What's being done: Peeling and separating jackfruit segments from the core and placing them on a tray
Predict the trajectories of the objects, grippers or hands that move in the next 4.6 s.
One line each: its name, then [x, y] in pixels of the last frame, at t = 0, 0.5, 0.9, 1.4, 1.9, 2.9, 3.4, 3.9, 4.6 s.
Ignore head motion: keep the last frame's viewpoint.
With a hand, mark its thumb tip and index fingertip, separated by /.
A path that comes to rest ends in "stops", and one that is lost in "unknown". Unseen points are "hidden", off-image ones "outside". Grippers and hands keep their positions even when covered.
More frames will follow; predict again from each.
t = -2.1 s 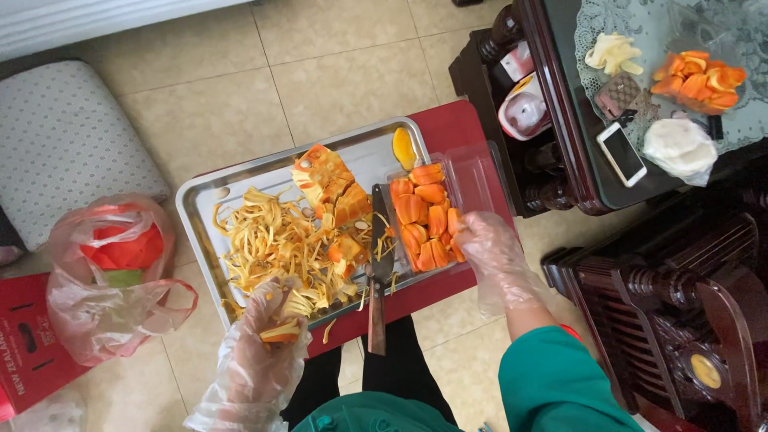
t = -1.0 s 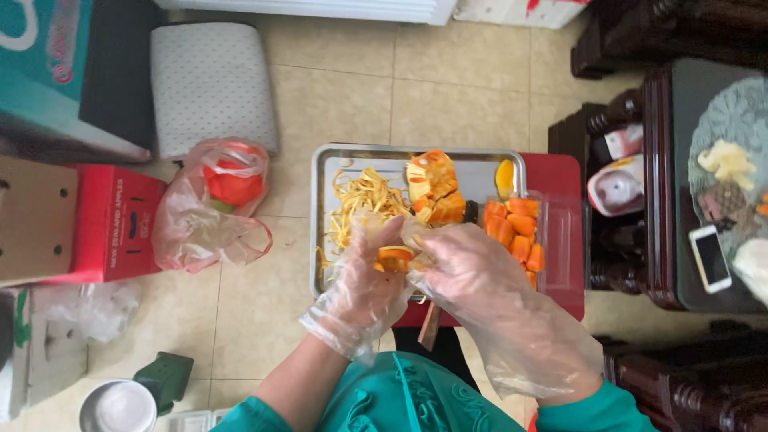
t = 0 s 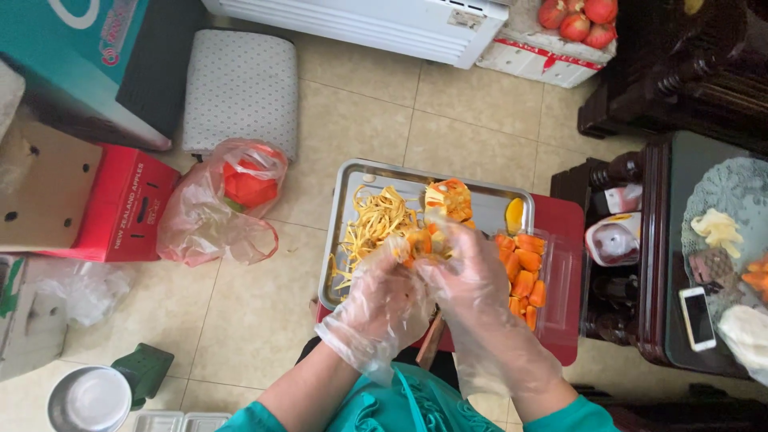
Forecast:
orange jackfruit pod with pale fibers: [421, 242] [418, 251] [421, 254] [428, 260] [421, 273] [439, 295] [429, 284] [430, 291] [433, 288]
left hand: [423, 227]/[450, 237] [420, 247]/[421, 261] [430, 279]/[434, 245] [430, 284]/[436, 264] [424, 299]/[425, 275] [429, 307]/[441, 288] [418, 294]/[427, 255] [426, 308]/[441, 261] [427, 293]/[442, 256]
right hand: [421, 262]/[439, 230] [431, 267]/[444, 255] [437, 269]/[441, 259] [453, 263]/[447, 255] [445, 267]/[442, 250] [458, 279]/[482, 296] [472, 270]/[471, 268] [430, 291]/[443, 291] [450, 292]/[452, 292]

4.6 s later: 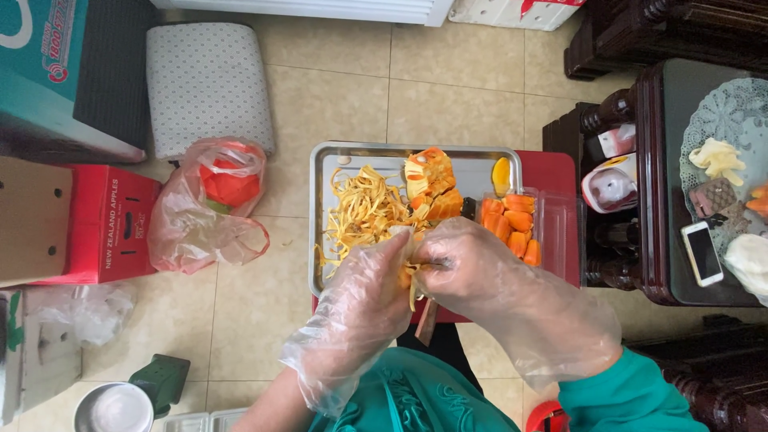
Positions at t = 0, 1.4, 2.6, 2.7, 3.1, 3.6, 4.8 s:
orange jackfruit pod with pale fibers: [408, 274] [378, 248] [378, 223] [378, 224] [423, 224] [530, 242] [523, 251]
left hand: [402, 280]/[413, 238] [381, 254]/[366, 203] [382, 241]/[364, 214] [384, 237]/[367, 210] [370, 231]/[362, 211] [378, 235]/[365, 210] [362, 219]/[356, 205]
right hand: [425, 275]/[429, 275] [421, 239]/[417, 220] [395, 219]/[384, 220] [391, 217]/[385, 221] [436, 231]/[439, 220] [532, 250]/[538, 241] [422, 258]/[438, 230]

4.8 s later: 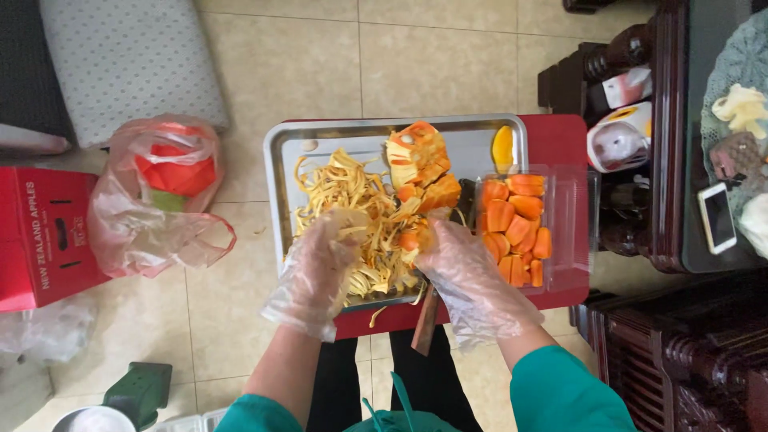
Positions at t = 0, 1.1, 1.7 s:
small fibrous jackfruit chunk: [414, 238] [423, 246] [399, 274]
left hand: [334, 223]/[326, 202] [421, 261]/[411, 241] [379, 286]/[393, 252]
right hand: [412, 259]/[428, 221] [439, 252]/[442, 239] [435, 292]/[421, 227]

